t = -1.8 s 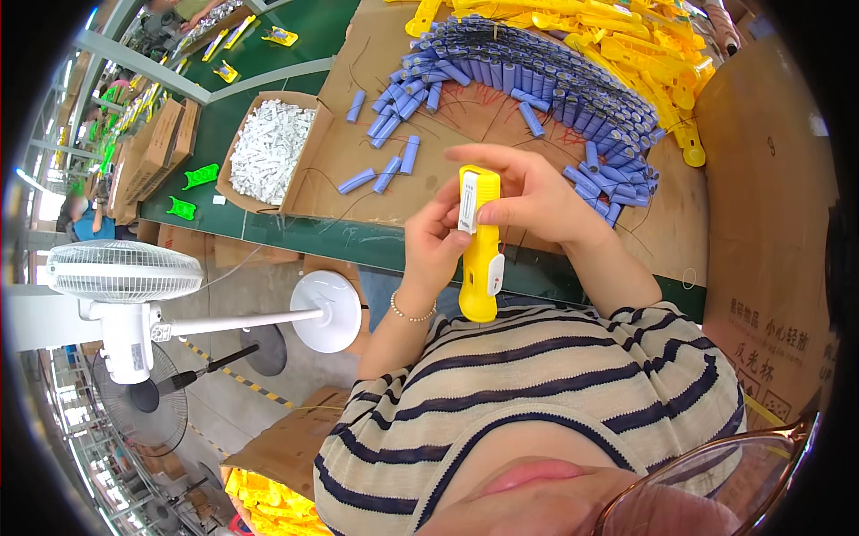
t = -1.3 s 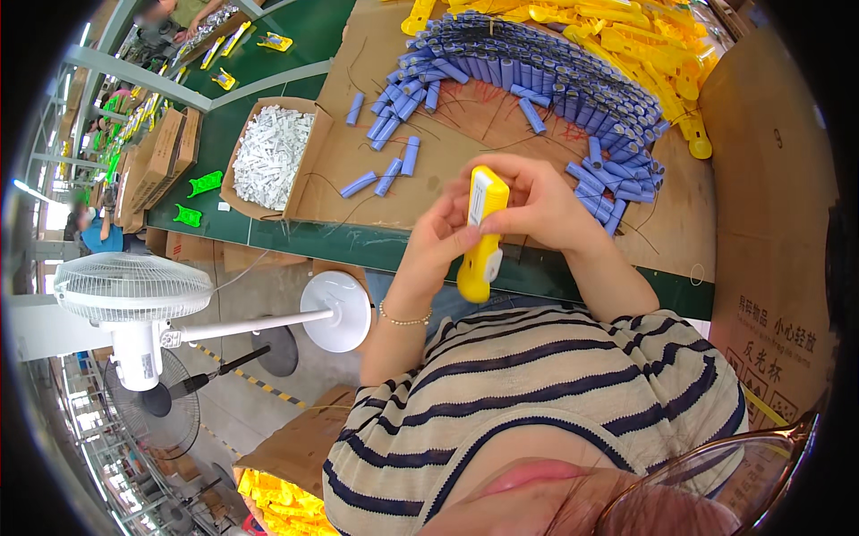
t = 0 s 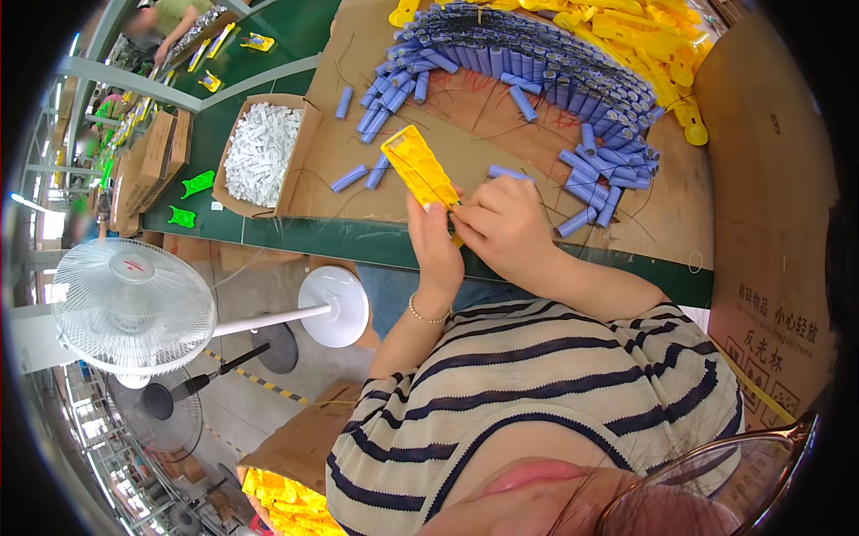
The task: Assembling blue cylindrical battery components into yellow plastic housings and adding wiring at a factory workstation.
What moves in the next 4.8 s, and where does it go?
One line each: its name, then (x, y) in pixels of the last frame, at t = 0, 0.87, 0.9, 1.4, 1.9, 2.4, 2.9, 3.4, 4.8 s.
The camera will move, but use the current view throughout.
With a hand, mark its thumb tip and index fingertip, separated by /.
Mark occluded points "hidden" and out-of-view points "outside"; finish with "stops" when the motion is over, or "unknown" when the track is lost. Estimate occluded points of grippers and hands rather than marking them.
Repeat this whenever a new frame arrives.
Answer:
yellow plastic housing: (424, 177) (366, 229) (367, 228) (394, 202) (422, 187) (429, 194) (431, 208) (367, 247) (359, 244)
blue cylindrical battery: hidden (404, 152) (405, 153) (439, 168) (435, 185) (434, 185) (424, 184) (362, 233) (355, 232)
left hand: (435, 203)/(439, 178) (374, 238)/(372, 217) (375, 238)/(373, 217) (404, 211)/(403, 195) (440, 211)/(430, 187) (448, 211)/(438, 187) (429, 208)/(442, 193) (363, 243)/(362, 222) (355, 239)/(355, 222)
right hand: (463, 223)/(465, 220) (409, 151)/(404, 147) (410, 150)/(407, 147) (448, 168)/(447, 161) (432, 196)/(435, 184) (431, 191)/(439, 182) (412, 196)/(415, 195) (296, 117)/(293, 113) (307, 107)/(302, 110)

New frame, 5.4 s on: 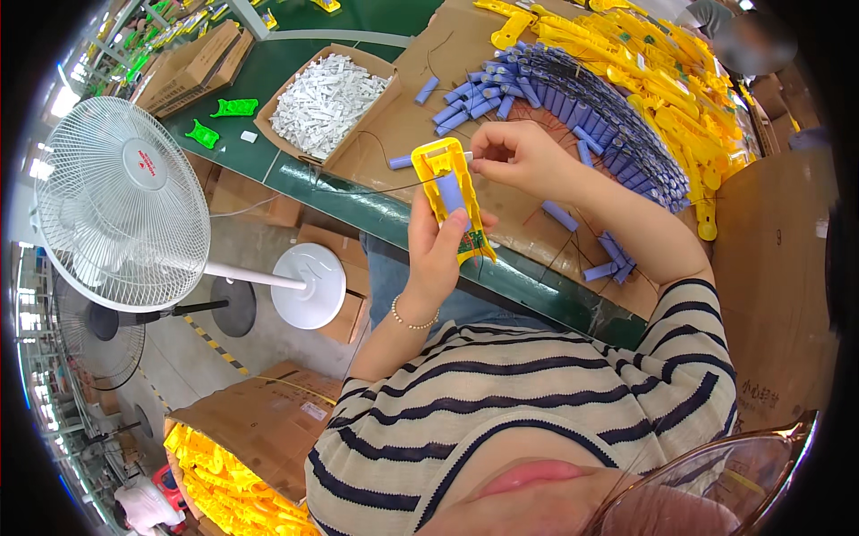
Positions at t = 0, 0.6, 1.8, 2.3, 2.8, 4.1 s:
yellow plastic housing: (454, 200) (450, 192) (482, 226) (454, 27) (387, 26) outside
blue cylindrical battery: (451, 194) (450, 190) (485, 209) (474, 25) (391, 23) outside
small white plastic clip: (468, 157) (506, 147) hidden hidden hidden hidden
left hand: (458, 211)/(448, 167) (466, 207)/(450, 173) (494, 227)/(492, 204) (415, 230)/(397, 188) (444, 249)/(444, 231) (463, 181)/(449, 141)
right hand: (476, 170)/(480, 163) (518, 154)/(524, 148) (487, 180)/(473, 160) (501, 26)/(494, 26) (402, 25)/(401, 33) (558, 140)/(569, 78)

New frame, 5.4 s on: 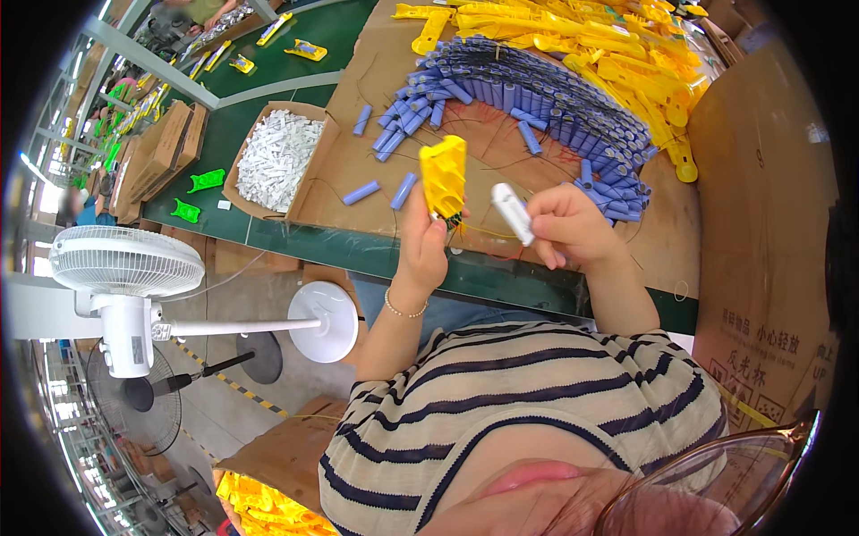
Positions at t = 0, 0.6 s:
yellow plastic housing: (444, 184) (499, 207)
white oblong light module: (513, 213) (496, 167)
left hand: (439, 220)/(445, 177) (477, 245)/(488, 205)
right hand: (536, 222)/(529, 237) (519, 188)/(522, 170)

